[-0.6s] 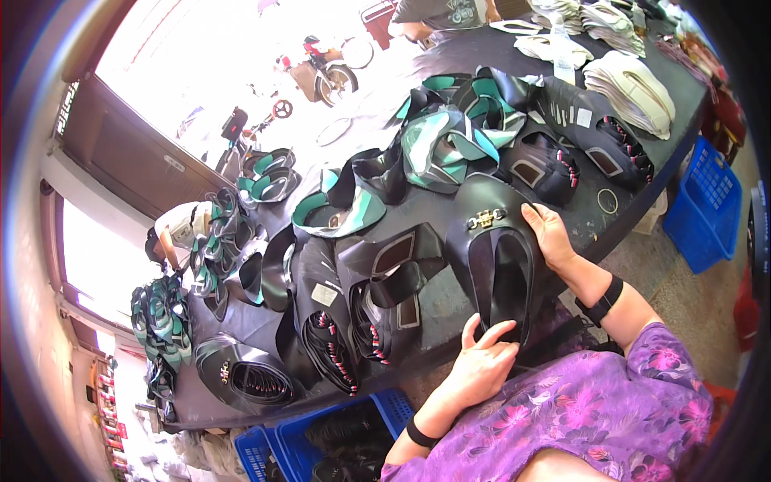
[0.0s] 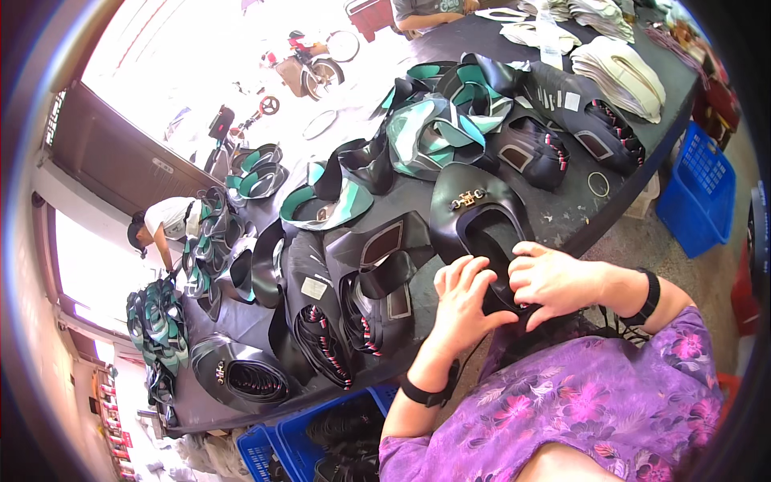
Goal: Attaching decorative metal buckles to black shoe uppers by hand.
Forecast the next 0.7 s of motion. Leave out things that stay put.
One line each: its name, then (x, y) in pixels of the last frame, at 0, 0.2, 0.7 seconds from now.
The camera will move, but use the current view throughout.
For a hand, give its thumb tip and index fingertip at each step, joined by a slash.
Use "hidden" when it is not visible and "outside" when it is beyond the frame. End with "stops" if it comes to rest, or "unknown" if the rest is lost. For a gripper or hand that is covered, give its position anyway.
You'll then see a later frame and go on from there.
left hand: (510, 310)/(493, 277) (472, 266)/(478, 255) (458, 267)/(469, 262)
right hand: (531, 326)/(528, 301) (526, 324)/(533, 310) (526, 331)/(529, 318)

